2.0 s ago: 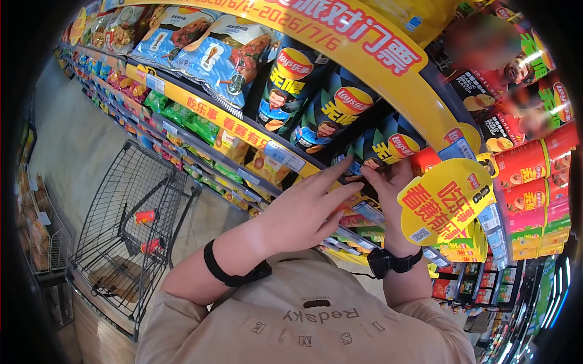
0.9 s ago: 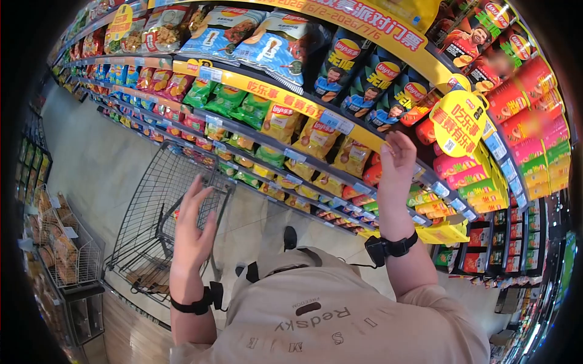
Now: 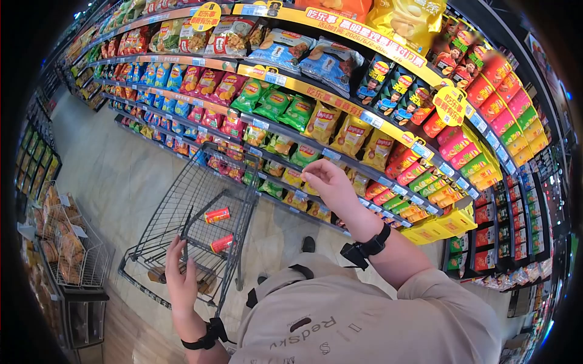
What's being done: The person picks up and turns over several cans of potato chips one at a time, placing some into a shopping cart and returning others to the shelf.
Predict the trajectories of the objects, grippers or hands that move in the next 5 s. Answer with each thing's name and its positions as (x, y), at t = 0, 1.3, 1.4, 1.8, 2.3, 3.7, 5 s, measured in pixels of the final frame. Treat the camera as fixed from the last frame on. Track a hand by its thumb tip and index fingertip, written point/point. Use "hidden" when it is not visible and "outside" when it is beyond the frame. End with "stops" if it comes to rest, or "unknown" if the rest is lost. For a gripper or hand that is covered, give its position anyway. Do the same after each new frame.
left hand: (189, 261)/(185, 243) (361, 96)/(357, 78) (368, 94)/(362, 74) (375, 90)/(366, 70) (374, 92)/(365, 70) (374, 93)/(366, 62) (173, 255)/(167, 245)
right hand: (304, 176)/(304, 172) (414, 128)/(416, 121) (419, 124)/(420, 116) (414, 116)/(416, 102) (423, 122)/(414, 113) (411, 122)/(410, 115) (275, 195)/(271, 188)

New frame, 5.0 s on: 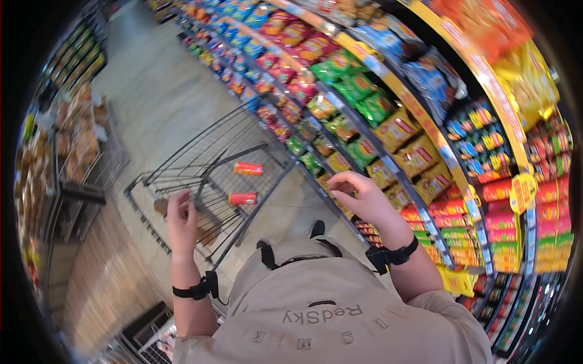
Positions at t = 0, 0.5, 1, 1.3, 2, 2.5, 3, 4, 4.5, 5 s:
red Lay's chip can with yellow lid: (248, 169) (248, 169) (248, 169) (246, 166) (246, 174) (216, 184) (231, 218) (428, 237) (496, 219) (498, 196)
left hand: (191, 206)/(188, 193) (186, 236)/(181, 225) (209, 200)/(205, 193) (233, 177)/(230, 176) (239, 172)/(239, 175) (211, 179)/(206, 176) (228, 233)/(212, 204) (415, 236)/(443, 222) (482, 223)/(504, 210) (489, 199)/(494, 186)
right hand: (333, 195)/(332, 185) (268, 202)/(267, 194) (248, 158)/(249, 157) (250, 164)/(251, 159) (241, 172)/(246, 173) (215, 181)/(212, 182) (237, 233)/(226, 218) (417, 239)/(430, 220) (487, 228)/(506, 218) (495, 209)/(508, 200)

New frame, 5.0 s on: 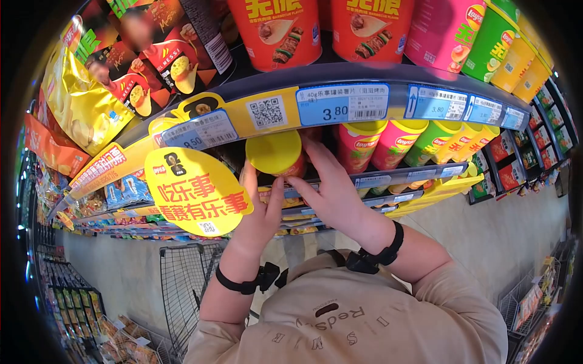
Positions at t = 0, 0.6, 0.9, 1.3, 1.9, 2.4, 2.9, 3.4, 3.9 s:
red Lay's chip can with yellow lid: (278, 157) (270, 154) (268, 153) (263, 157) (255, 165) stops
left hand: (274, 180)/(259, 155) (273, 184)/(256, 150) (270, 200)/(249, 161) (239, 251)/(216, 214) (168, 330)/(145, 316) (178, 361)/(163, 353) (197, 363)/(187, 359) (206, 337)/(207, 335) (232, 314)/(238, 315)
right hand: (292, 181)/(299, 132) (284, 177)/(292, 139) (280, 178)/(292, 140) (273, 179)/(288, 149) (262, 180)/(279, 143) (212, 276)/(210, 262) (187, 302)/(183, 297) (195, 314)/(196, 311) (227, 304)/(228, 300)

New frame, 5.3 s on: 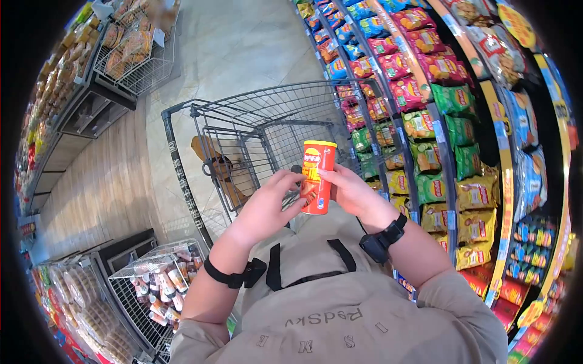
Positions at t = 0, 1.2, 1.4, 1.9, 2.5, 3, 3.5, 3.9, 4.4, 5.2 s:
red Lay's chip can with yellow lid: (317, 177) (453, 304) (476, 320) (496, 319) (507, 304) (506, 302) (509, 314) (507, 309) (506, 305) (507, 303)
left hand: (302, 203)/(304, 178) (454, 315)/(468, 295) (472, 328)/(489, 317) (489, 323)/(508, 319) (502, 313)/(514, 304) (498, 313)/(511, 305) (511, 317)/(517, 320) (513, 314)/(518, 310) (512, 312)/(518, 307) (498, 320)/(506, 323)
right hand: (322, 167)/(312, 163) (446, 315)/(459, 297) (469, 325)/(484, 319) (491, 327)/(507, 327) (492, 325)/(504, 319) (490, 324)/(503, 316) (488, 327)/(501, 320) (488, 326)/(499, 320) (490, 324)/(501, 317) (484, 333)/(493, 327)

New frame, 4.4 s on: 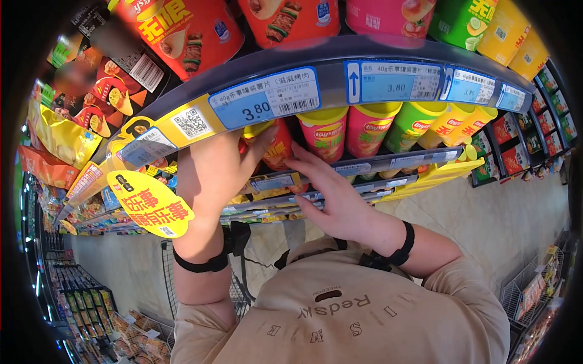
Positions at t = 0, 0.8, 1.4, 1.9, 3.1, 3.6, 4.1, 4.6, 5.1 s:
wire shopping cart: (199, 278) (199, 278) (199, 278) (202, 294) (231, 301) (250, 313) (258, 310) (262, 303) (265, 299)
left hand: (265, 133)/(255, 112) (253, 220)/(252, 195) (212, 295)/(204, 286) (227, 314)/(216, 307) (260, 326)/(257, 326) (281, 317)/(280, 314) (289, 315)/(284, 310) (295, 313)/(290, 309) (294, 309)/(293, 306)
right hand: (300, 200)/(291, 162) (314, 223)/(301, 197) (306, 280)/(297, 268) (302, 335)/(298, 327) (381, 334)/(377, 328) (422, 311)/(417, 306) (417, 305)/(411, 301) (429, 303)/(424, 298) (441, 298)/(437, 294)

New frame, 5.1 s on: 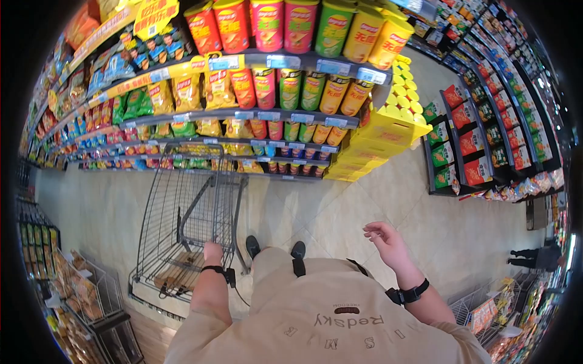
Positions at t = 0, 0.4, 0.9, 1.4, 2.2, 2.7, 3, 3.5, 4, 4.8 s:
pink Lay's chip can with yellow lid: (268, 25) (268, 25) (268, 25) (268, 25) (266, 28) (262, 32) (267, 35) (271, 69) (248, 138) (186, 223)
wire shopping cart: (189, 227) (191, 225) (177, 235) stops
left hand: (215, 244)/(215, 242) (218, 244)/(217, 235) (205, 191)/(198, 177) (252, 47)/(244, 20) (264, 30)/outside (259, 40)/(241, 5) (266, 45)/(255, 2) (284, 78)/(247, 42) (236, 136)/(203, 128) (170, 253)/(157, 236)
right hand: (372, 235)/(367, 228) (391, 219)/(388, 211) (390, 181)/(386, 172) (318, 78)/(308, 54) (281, 40)/(271, 23) (297, 51)/(275, 31) (318, 56)/(291, 39) (317, 88)/(299, 77) (287, 130)/(260, 121) (174, 194)/(180, 201)

